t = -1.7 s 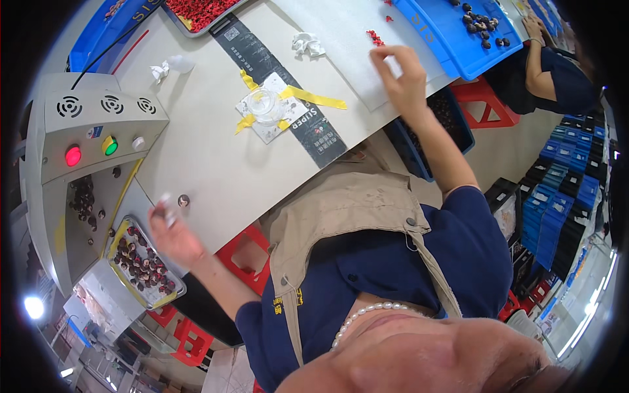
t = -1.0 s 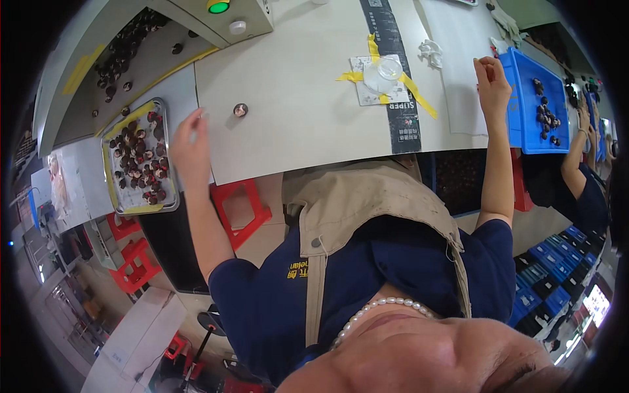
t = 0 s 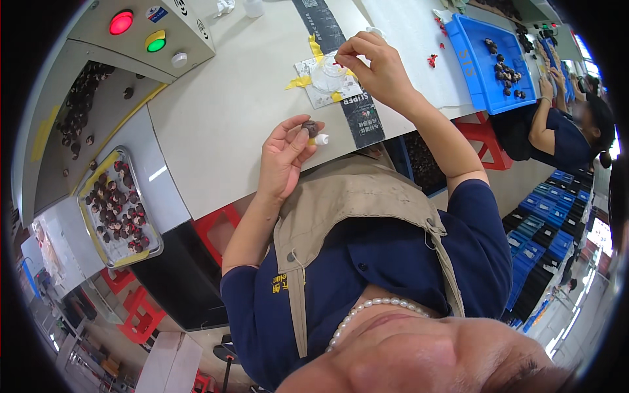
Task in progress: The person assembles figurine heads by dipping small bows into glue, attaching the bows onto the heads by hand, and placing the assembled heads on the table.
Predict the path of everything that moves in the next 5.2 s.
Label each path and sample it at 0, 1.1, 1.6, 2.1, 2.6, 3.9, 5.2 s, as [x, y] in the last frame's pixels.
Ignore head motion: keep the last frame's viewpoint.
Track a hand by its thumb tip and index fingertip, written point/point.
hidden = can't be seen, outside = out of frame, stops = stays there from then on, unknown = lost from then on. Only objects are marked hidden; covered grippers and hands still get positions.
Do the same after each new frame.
brown figurine head: [310, 129] [330, 108] [329, 110] [341, 110] [345, 108] [88, 194] hidden
small red bow: [336, 63] [336, 102] [333, 107] [345, 109] [338, 106] hidden hidden
left hand: [303, 131]/[306, 115] [325, 113]/[322, 96] [326, 115]/[322, 97] [340, 119]/[335, 96] [328, 103]/[346, 95] [100, 174]/[90, 173] [149, 32]/[136, 36]
right hand: [342, 57]/[344, 54] [338, 94]/[341, 97] [341, 103]/[341, 102] [350, 106]/[355, 104] [339, 118]/[347, 94] [386, 87]/[389, 76] [387, 86]/[386, 82]

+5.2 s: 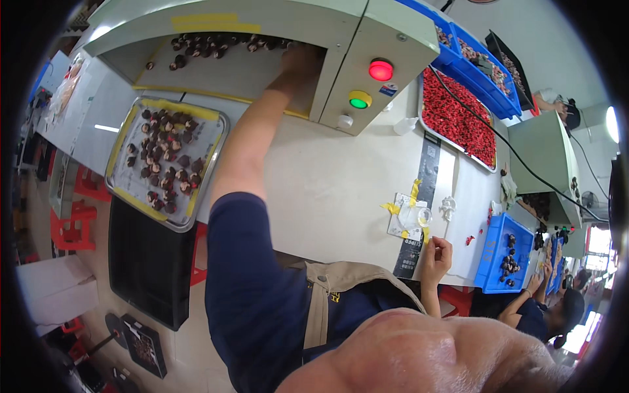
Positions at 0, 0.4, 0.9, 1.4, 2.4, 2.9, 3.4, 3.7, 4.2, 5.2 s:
bunch of brown figurine heads: hidden [316, 59] [301, 98] [304, 131] [328, 150] stops
left hand: [325, 53]/[312, 43] [330, 64]/[323, 57] [310, 109]/[306, 94] [311, 131]/[309, 119] [413, 207]/[425, 144] unknown
right hand: [433, 242]/[434, 239] [433, 242]/[434, 240] [434, 242]/[436, 239] [433, 242]/[436, 240] [505, 387]/[501, 385] outside [519, 362]/[521, 361] [500, 238]/[504, 238] [470, 152]/[490, 143] [488, 113]/[482, 113]

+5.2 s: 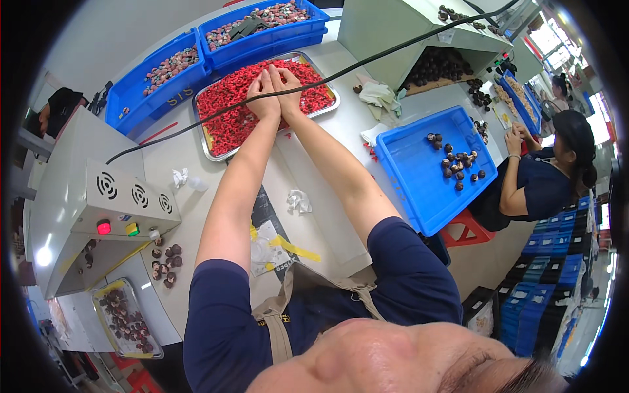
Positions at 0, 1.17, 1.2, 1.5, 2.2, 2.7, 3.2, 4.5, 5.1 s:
handful of red bows: [274, 83] [338, 170] [338, 171] [344, 182] [337, 170] [338, 183] stops
brown figurine head: [168, 283] [168, 283] [168, 283] [168, 283] [168, 283] [168, 283] [168, 283] [247, 287] [250, 291]
small red bow: hidden hidden hidden hidden hidden hidden hidden [363, 222] [271, 250]
crumpled white tissue: [299, 201] [299, 201] [299, 201] [299, 201] [299, 201] [297, 195] [283, 185] stops
left hand: [264, 71]/[266, 73] [332, 125]/[331, 125] [330, 124]/[329, 125] [334, 124]/[328, 117] [250, 209]/[270, 185] [198, 294]/[200, 282] [168, 289]/[162, 284] [240, 287]/[252, 272] [251, 292]/[256, 276]
right hand: [270, 67]/[271, 71] [336, 174]/[336, 158] [334, 183]/[334, 165] [340, 213]/[341, 183] [322, 205]/[324, 169] [306, 195]/[304, 183] [324, 187]/[327, 180] [364, 227]/[368, 222] [271, 245]/[271, 244]

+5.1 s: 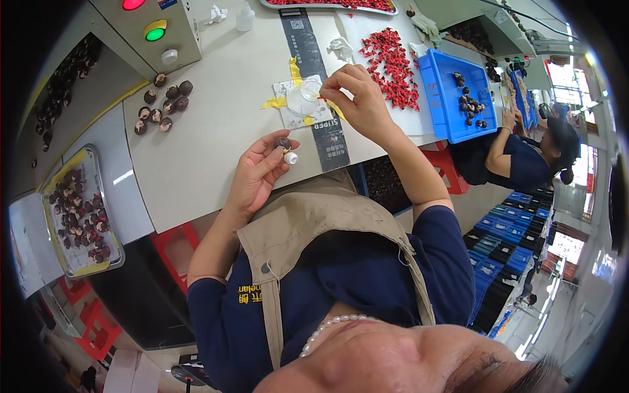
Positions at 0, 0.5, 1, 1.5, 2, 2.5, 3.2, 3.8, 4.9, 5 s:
brown figurine head: [282, 143] [283, 143] [285, 143] [296, 134] [302, 128] [303, 129] [306, 133] [313, 138] [75, 186] hidden
small red bow: [323, 98] [312, 92] [310, 89] [312, 78] [306, 120] [305, 126] [305, 131] [306, 136] hidden hidden
left hand: [279, 149]/[286, 131] [279, 148]/[287, 131] [279, 147]/[286, 133] [292, 137]/[297, 121] [298, 133]/[297, 115] [303, 136]/[299, 117] [305, 138]/[301, 125] [298, 136]/[313, 125] [85, 187]/[70, 183] [103, 154]/[96, 148]
right hand: [327, 92]/[328, 91] [317, 88]/[320, 84] [315, 86]/[319, 83] [322, 75]/[326, 74] [313, 116]/[318, 114] [312, 121]/[317, 117] [316, 126]/[323, 126] [311, 146]/[317, 130] [376, 82]/[376, 78] [373, 81]/[374, 76]

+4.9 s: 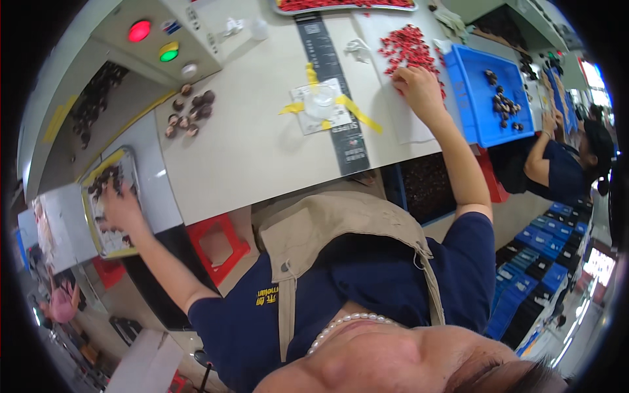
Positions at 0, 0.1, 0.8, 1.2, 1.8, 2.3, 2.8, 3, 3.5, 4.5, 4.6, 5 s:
brown figurine head: [193, 130] [193, 130] [246, 149] [313, 145] [324, 130] [322, 138] [328, 147] [326, 144] [121, 209] hidden hidden hidden
small red bow: hidden hidden [334, 95] [324, 94] [328, 124] [324, 137] hidden hidden hidden hidden hidden hidden
brown figurine head: [171, 132] [171, 132] [171, 132] [171, 132] [171, 132] [171, 132] [171, 132] [171, 132] [171, 132] [241, 156] [271, 164] [306, 158]
small red bow: hidden hidden hidden hidden hidden hidden hidden hidden hidden [333, 96] [328, 96] [320, 92]
left hand: [121, 184]/[107, 180] [137, 156]/[131, 150] [246, 146]/[245, 131] [306, 147]/[314, 131] [319, 136]/[319, 118] [324, 146]/[318, 125] [328, 148]/[328, 134] [319, 143]/[321, 130] [123, 212]/[119, 208] [235, 159]/[235, 144] [262, 160]/[266, 145] [300, 158]/[309, 143]
right hand: [398, 82]/[398, 78] [395, 81]/[395, 76] [340, 93]/[343, 86] [330, 89]/[332, 88] [334, 120]/[338, 117] [332, 134]/[337, 131] [338, 151]/[337, 146] [382, 125]/[379, 119] [399, 90]/[401, 86] [337, 92]/[343, 89] [333, 92]/[340, 91] [324, 89]/[332, 89]

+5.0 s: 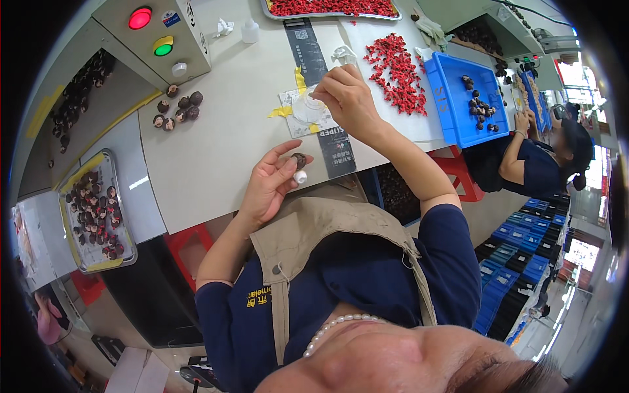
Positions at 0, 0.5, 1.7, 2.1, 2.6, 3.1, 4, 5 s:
brown figurine head: [298, 160] [307, 139] [318, 146] [324, 136] [157, 172] [84, 191] hidden hidden
small red bow: [312, 96] [315, 121] [317, 141] [316, 132] hidden hidden hidden hidden
brown figurine head: [158, 121] [158, 121] [158, 121] [158, 121] [158, 121] [158, 121] [281, 161] [310, 137]
left hand: [292, 161]/[299, 147] [304, 144]/[303, 127] [314, 149]/[310, 128] [307, 128]/[316, 121] [148, 182]/[149, 166] [90, 186]/[80, 182] [271, 165]/[275, 146] [306, 142]/[307, 123]
right hand: [316, 93]/[324, 93] [320, 114]/[324, 116] [322, 137]/[329, 138] [357, 135]/[352, 132] [396, 88]/[398, 84] [395, 80]/[394, 75] [329, 99]/[331, 99] [322, 98]/[327, 97]

